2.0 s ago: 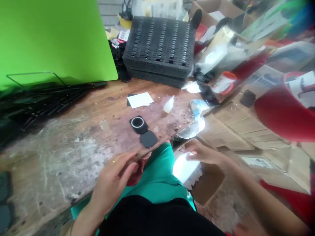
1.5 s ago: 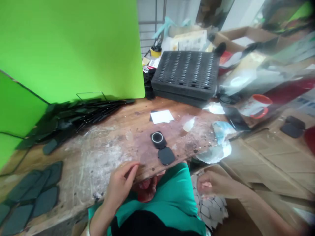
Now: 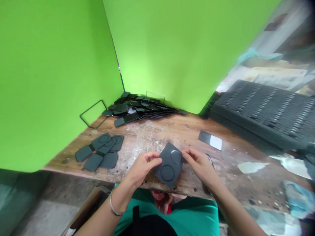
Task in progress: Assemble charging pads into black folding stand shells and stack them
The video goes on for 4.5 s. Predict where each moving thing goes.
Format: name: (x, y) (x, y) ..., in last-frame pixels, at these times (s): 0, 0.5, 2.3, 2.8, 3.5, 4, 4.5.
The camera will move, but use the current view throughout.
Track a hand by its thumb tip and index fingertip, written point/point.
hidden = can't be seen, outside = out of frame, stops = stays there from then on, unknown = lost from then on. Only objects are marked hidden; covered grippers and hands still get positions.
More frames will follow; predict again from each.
black folding stand with white ring: (210, 171) (210, 171) (210, 171) (210, 171) (204, 166) (172, 159) (179, 163)
dark square pad with embossed circle: (168, 174) (171, 180) (166, 173) (233, 143) (227, 164) (222, 179) hidden
dark square pad with embossed circle: (172, 156) hidden (140, 170) (154, 179) (188, 203) (157, 176) (154, 183)
white two-section backing paper: hidden hidden (159, 158) (174, 167) outside hidden hidden
left hand: (166, 160)/(163, 158) (170, 166)/(169, 163) (165, 157)/(168, 159) (178, 160)/(175, 156) (211, 186)/(212, 174) (173, 167)/(173, 158) (180, 170)/(179, 170)
right hand: (182, 153)/(181, 157) (173, 162)/(169, 165) (179, 175)/(172, 168) (208, 176)/(231, 152) outside (234, 182)/(232, 183) (192, 170)/(188, 160)

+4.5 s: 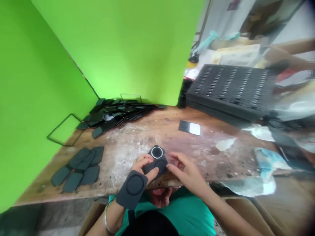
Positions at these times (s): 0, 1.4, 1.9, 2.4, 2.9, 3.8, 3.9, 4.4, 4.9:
black folding stand with white ring: (156, 162) (148, 189) (153, 191) (154, 190) (155, 190) (157, 192) (157, 192) (159, 195) (133, 180)
dark square pad with embossed circle: hidden (164, 174) (166, 176) (166, 175) (166, 176) (167, 177) (167, 177) (167, 180) (140, 166)
dark square pad with embossed circle: (132, 189) (122, 185) (126, 186) (128, 187) (129, 191) (132, 199) (131, 198) (134, 200) (112, 201)
left hand: (157, 168)/(157, 169) (153, 179)/(158, 181) (157, 183)/(162, 183) (159, 181)/(164, 182) (161, 180)/(165, 182) (161, 181)/(166, 185) (161, 182)/(165, 186) (163, 186)/(162, 184) (122, 168)/(127, 174)
right hand: (168, 165)/(166, 156) (166, 170)/(174, 173) (170, 171)/(174, 174) (169, 171)/(176, 175) (170, 172)/(175, 177) (171, 170)/(175, 175) (172, 170)/(177, 174) (163, 167)/(166, 173) (164, 162)/(166, 170)

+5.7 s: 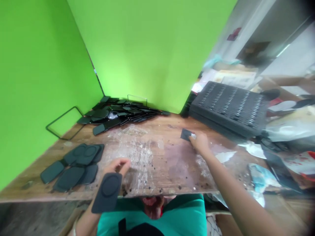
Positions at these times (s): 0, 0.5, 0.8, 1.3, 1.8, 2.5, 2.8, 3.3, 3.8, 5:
dark square pad with embossed circle: (107, 192) (130, 194) (129, 194) (129, 188) (125, 193) (133, 187) (130, 185) (127, 201) (128, 199) (129, 199)
black folding stand shell: hidden hidden hidden hidden (150, 147) (151, 166) (150, 167) (148, 175) (146, 171) (146, 171)
black folding stand shell: hidden hidden hidden hidden hidden hidden hidden hidden (151, 128) (160, 172)
left hand: (128, 163)/(127, 165) (144, 165)/(144, 168) (143, 166)/(144, 170) (140, 165)/(141, 169) (137, 163)/(140, 160) (148, 168)/(150, 155) (146, 170)/(152, 157) (143, 177)/(145, 163) (137, 173)/(144, 164) (139, 172)/(144, 163)
right hand: (190, 137)/(190, 134) (184, 133)/(183, 131) (165, 128)/(164, 128) (159, 119)/(161, 116) (155, 156)/(151, 154) (152, 182)/(148, 166) (146, 188)/(145, 170) (154, 127)/(152, 129) (159, 126)/(157, 127) (147, 125)/(148, 125)

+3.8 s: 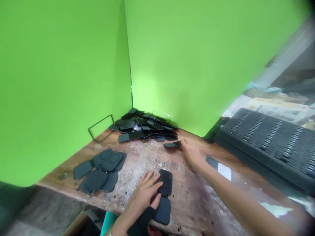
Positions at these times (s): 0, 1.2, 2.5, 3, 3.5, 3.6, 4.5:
black folding stand shell: (173, 145) (181, 201) (181, 201) (181, 201) (181, 201) (181, 201) (180, 182)
black folding stand shell: hidden (165, 138) (199, 207) stops
black folding stand shell: hidden hidden hidden hidden (190, 151) (200, 161) (217, 210)
left hand: (154, 193)/(162, 184) (157, 192)/(163, 183) (162, 201)/(169, 191) (162, 202)/(166, 189) (161, 197)/(166, 187) (161, 196)/(166, 186) (195, 219)/(199, 200)
right hand: (182, 145)/(180, 146) (168, 141)/(169, 141) (201, 214)/(194, 196) (173, 139)/(170, 139) (196, 154)/(193, 152) (206, 164)/(202, 160) (220, 209)/(209, 194)

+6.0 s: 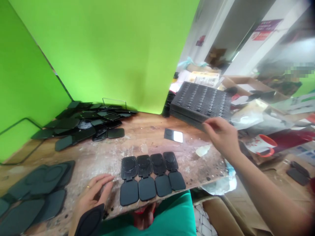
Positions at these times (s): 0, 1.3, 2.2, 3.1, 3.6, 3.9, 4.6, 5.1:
small white glue bottle: (203, 150) (144, 159) (134, 152) (137, 156) (124, 160) (127, 153) (154, 149) (152, 151)
left hand: (110, 184)/(113, 179) (127, 189)/(130, 179) (128, 191)/(130, 178) (128, 191)/(130, 178) (128, 191)/(130, 178) (128, 190)/(130, 178) (147, 192)/(147, 178) (148, 192)/(148, 177)
right hand: (205, 125)/(204, 126) (147, 160)/(149, 156) (135, 149)/(138, 150) (137, 156)/(141, 157) (125, 160)/(129, 161) (127, 153)/(133, 154) (154, 145)/(157, 147) (152, 149)/(157, 151)

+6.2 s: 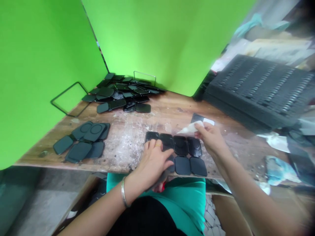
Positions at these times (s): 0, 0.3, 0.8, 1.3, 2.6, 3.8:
dark square pad with embossed circle: (160, 181) (170, 183) (171, 183) (172, 181) (187, 181) (158, 191)
small white glue bottle: (190, 128) (194, 131) (199, 134) (186, 128) (211, 139) (253, 148)
left hand: (173, 163)/(174, 151) (183, 166)/(183, 154) (184, 166)/(183, 154) (183, 166)/(183, 154) (200, 168)/(196, 154) (182, 170)/(182, 159)
right hand: (193, 123)/(193, 127) (195, 127)/(197, 130) (197, 134)/(202, 138) (186, 127)/(189, 130) (211, 137)/(214, 141) (245, 148)/(243, 146)

